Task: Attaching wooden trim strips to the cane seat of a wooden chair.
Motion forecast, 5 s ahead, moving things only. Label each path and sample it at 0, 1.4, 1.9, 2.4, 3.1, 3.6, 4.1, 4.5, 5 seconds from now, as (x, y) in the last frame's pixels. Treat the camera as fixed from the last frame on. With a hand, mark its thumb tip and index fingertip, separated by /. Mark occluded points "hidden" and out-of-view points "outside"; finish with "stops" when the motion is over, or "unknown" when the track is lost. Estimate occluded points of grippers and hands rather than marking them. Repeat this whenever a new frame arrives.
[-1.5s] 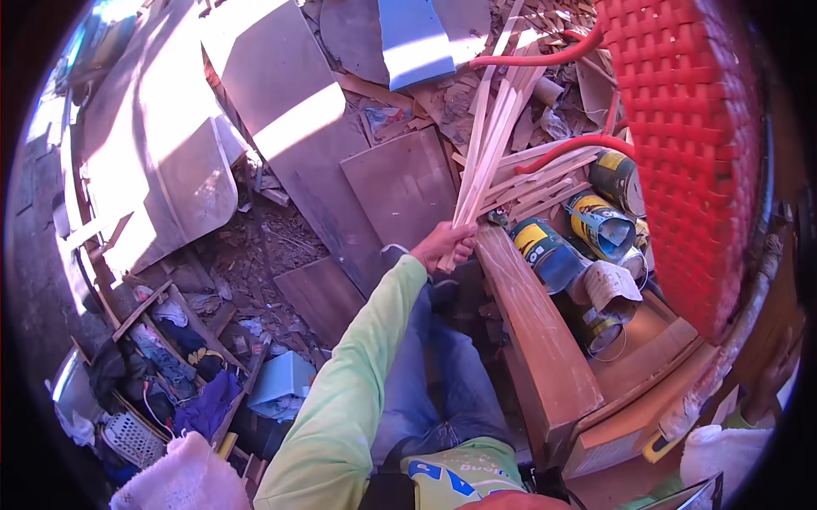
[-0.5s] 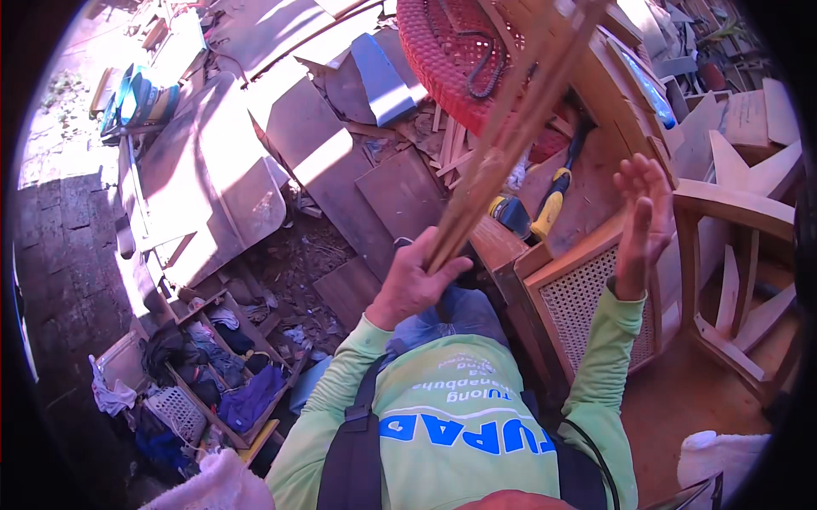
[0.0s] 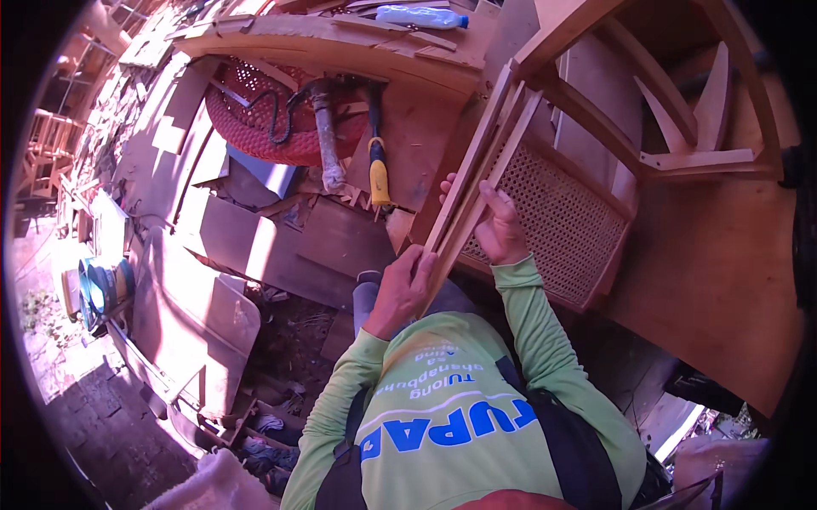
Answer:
thin wooden trim strip: (475, 172) (466, 193) (462, 197) (460, 202) (483, 189) (511, 206) (509, 200) stops
thin wooden trim strip: (466, 163) hidden hidden hidden hidden hidden (511, 193) stops
thin wooden trim strip: (489, 185) hidden hidden hidden hidden hidden (535, 232) stops
left hand: (431, 257)/(431, 262) (431, 262)/(424, 256) (440, 269)/(436, 265) (444, 272)/(440, 276) (451, 268)/(445, 262) (452, 256)/(448, 250) (444, 235)/(440, 210) (438, 218)/(438, 210) (434, 220)/(431, 213)
right hand: (485, 183)/(460, 172) (483, 192)/(459, 180) (473, 190)/(454, 185) (469, 188)/(454, 184) (492, 192)/(472, 182) (518, 207)/(502, 195) (586, 263)/(611, 270) (571, 264)/(598, 268) (573, 266)/(597, 268)

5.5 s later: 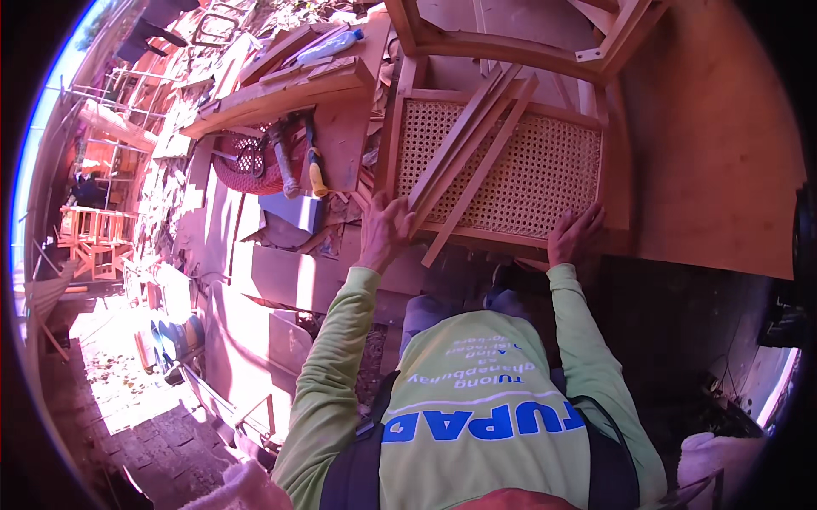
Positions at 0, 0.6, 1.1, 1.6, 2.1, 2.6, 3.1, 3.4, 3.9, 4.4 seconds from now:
thin wooden trim strip: (462, 150) (462, 150) (459, 170) (482, 183) (483, 186) (486, 192) (494, 192) (496, 189) (504, 192) (506, 196)
thin wooden trim strip: (449, 143) (440, 142) (434, 151) stops
left hand: (410, 214)/(401, 206) (413, 234)/(403, 218) (401, 271)/(400, 262) (433, 284)/(436, 280) (440, 295)/(437, 286) (429, 303)/(420, 284) (429, 294)/(423, 284) (424, 293)/(420, 285) (431, 296)/(424, 286) (429, 288)/(420, 277)
right hand: (568, 211)/(598, 201) (575, 224)/(599, 206) (523, 220)/(520, 204) (494, 201)/(488, 194) (506, 174)/(499, 168) (511, 160)/(498, 155) (524, 157)/(509, 149) (523, 158)/(508, 150) (528, 162)/(514, 153) (537, 169)/(524, 155)

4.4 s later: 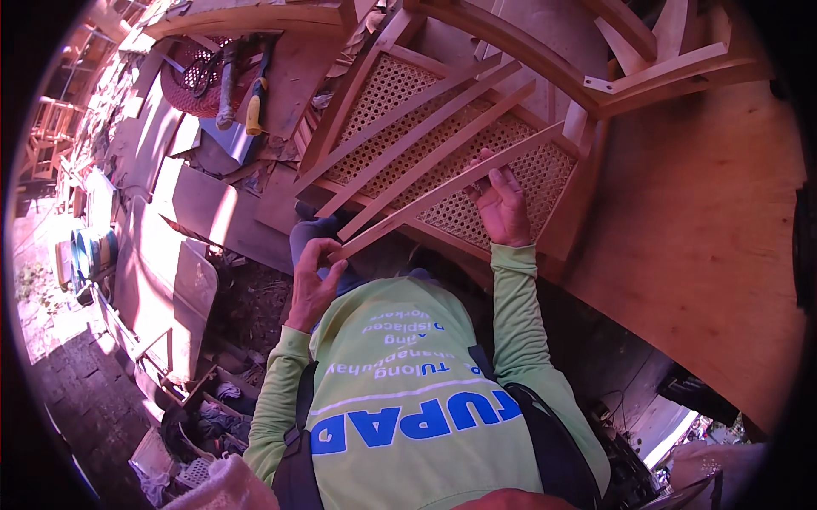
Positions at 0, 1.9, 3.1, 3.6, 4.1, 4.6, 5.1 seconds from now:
thin wooden trim strip: (452, 186) (458, 192) (442, 193) (488, 170) (441, 195) (448, 185) (442, 203)
left hand: (343, 261)/(337, 247) (377, 181)/(376, 179) (426, 189)/(421, 182) (483, 171)/(479, 164) (450, 141)/(442, 134) (303, 198)/(294, 175) (389, 217)/(381, 215)
right hand: (496, 171)/(487, 151) (476, 194)/(466, 180) (472, 190)/(463, 178) (432, 210)/(429, 197) (431, 204)/(426, 191) (496, 181)/(487, 163) (490, 187)/(478, 173)

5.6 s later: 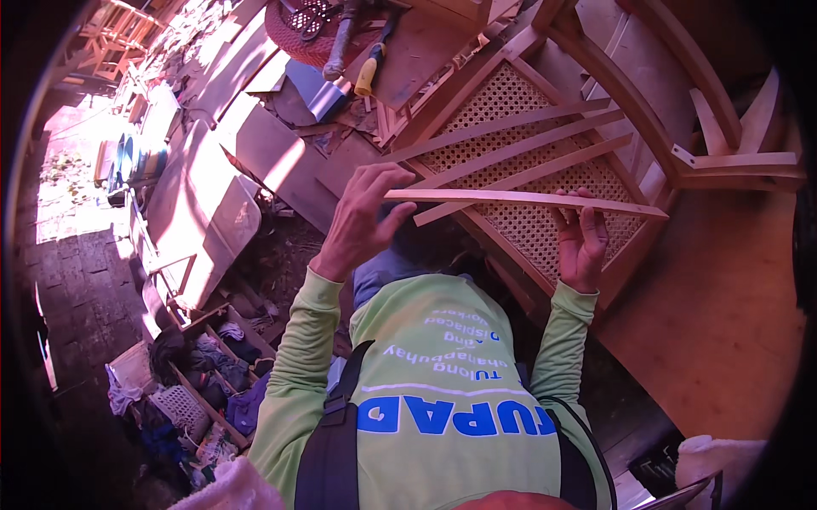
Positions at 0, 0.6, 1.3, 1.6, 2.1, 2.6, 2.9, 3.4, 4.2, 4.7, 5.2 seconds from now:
thin wooden trim strip: (526, 198) (548, 210) (588, 224) (637, 218) (599, 243) (591, 238) (592, 242) (582, 269) (641, 253) (622, 265) (614, 258)
thin wooden trim strip: (523, 177) (523, 177) (523, 177) (547, 169) (544, 173) (544, 188) (543, 192) (543, 192) (543, 192) (543, 192) (550, 183)
left hand: (401, 197)/(399, 169) (458, 250)/(461, 232) (465, 222)/(465, 202) (476, 194)/(478, 180) (482, 206)/(484, 196) (488, 215)/(491, 200) (480, 205)/(485, 194) (523, 193)/(538, 178) (434, 205)/(431, 189) (469, 238)/(473, 225) (466, 246)/(473, 236)
right hand: (588, 211)/(582, 191) (573, 216)/(567, 204) (607, 220)/(604, 203) (634, 216)/(639, 205) (602, 244)/(608, 232) (589, 236)/(604, 225) (589, 237)/(605, 224) (563, 253)/(569, 227) (649, 260)/(649, 232) (659, 272)/(664, 249) (647, 264)/(652, 246)

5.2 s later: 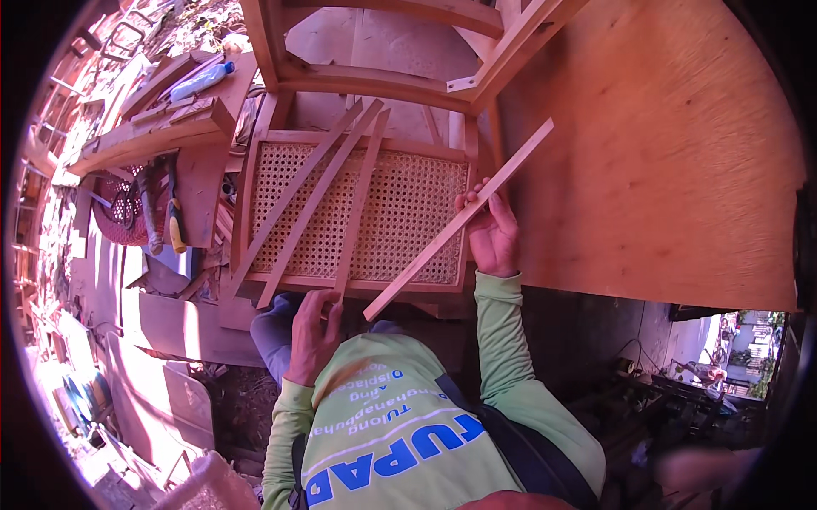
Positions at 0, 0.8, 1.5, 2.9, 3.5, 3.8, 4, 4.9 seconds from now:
thin wooden trim strip: (462, 219) (445, 209) (436, 211) (451, 210) (454, 219) (458, 222) (454, 227) (449, 229)
thin wooden trim strip: (291, 191) (291, 191) (291, 191) (291, 191) (312, 192) (319, 191) (346, 198) (352, 216)
thin wooden trim strip: (315, 200) (315, 200) (315, 200) (315, 200) (325, 191) (330, 192) (356, 200) (359, 221)
left hand: (336, 309)/(335, 298) (378, 300)/(369, 281) (366, 295)/(359, 278) (375, 300)/(368, 283) (305, 238)/(291, 215) (318, 244)/(299, 223) (344, 258)/(322, 234) (352, 261)/(339, 234)
right hand: (495, 198)/(488, 180) (482, 181)/(468, 174) (471, 192)/(463, 179) (459, 190)/(453, 176) (452, 227)/(457, 211) (455, 232)/(459, 215) (451, 233)/(456, 215) (447, 232)/(448, 213)

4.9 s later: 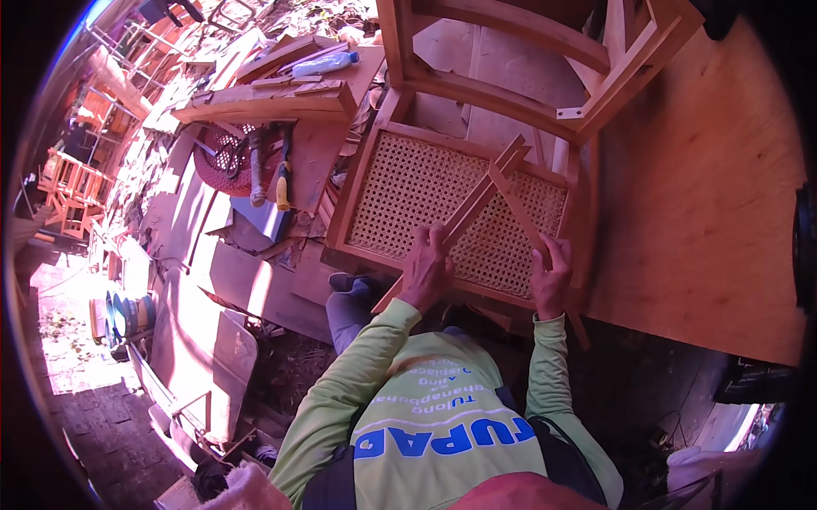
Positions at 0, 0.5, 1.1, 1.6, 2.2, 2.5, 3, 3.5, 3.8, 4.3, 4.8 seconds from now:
thin wooden trim strip: (541, 249) (517, 201) (516, 197) (572, 187) (342, 176) (287, 162) (261, 159) (286, 151) stops
thin wooden trim strip: (456, 217) (356, 171) (423, 207) (422, 214) stops
thin wooden trim strip: (462, 222) (360, 172) (428, 210) (439, 231) stops
thin wooden trim strip: (467, 224) (363, 174) (432, 212) (423, 273) (437, 264) (443, 266) (445, 270) (445, 268) (447, 264) (468, 257) (462, 263)
left hand: (446, 258)/(441, 230) (360, 258)/(342, 231) (413, 254)/(409, 227) (496, 278)/(494, 244) (332, 274)/(322, 255) (314, 254)/(299, 236) (294, 190)/(280, 184) (312, 215)/(304, 203) (391, 298)/(387, 284) (406, 291)/(409, 281) (370, 268)/(366, 255)
right hand: (538, 253)/(543, 235) (503, 194)/(500, 175) (516, 199)/(520, 181) (595, 172)/(590, 154) (489, 263)/(485, 246) (490, 260)/(484, 245) (492, 262)/(486, 248) (502, 258)/(494, 243) (498, 257)/(489, 244) (514, 246)/(519, 228) (515, 246)/(519, 231)

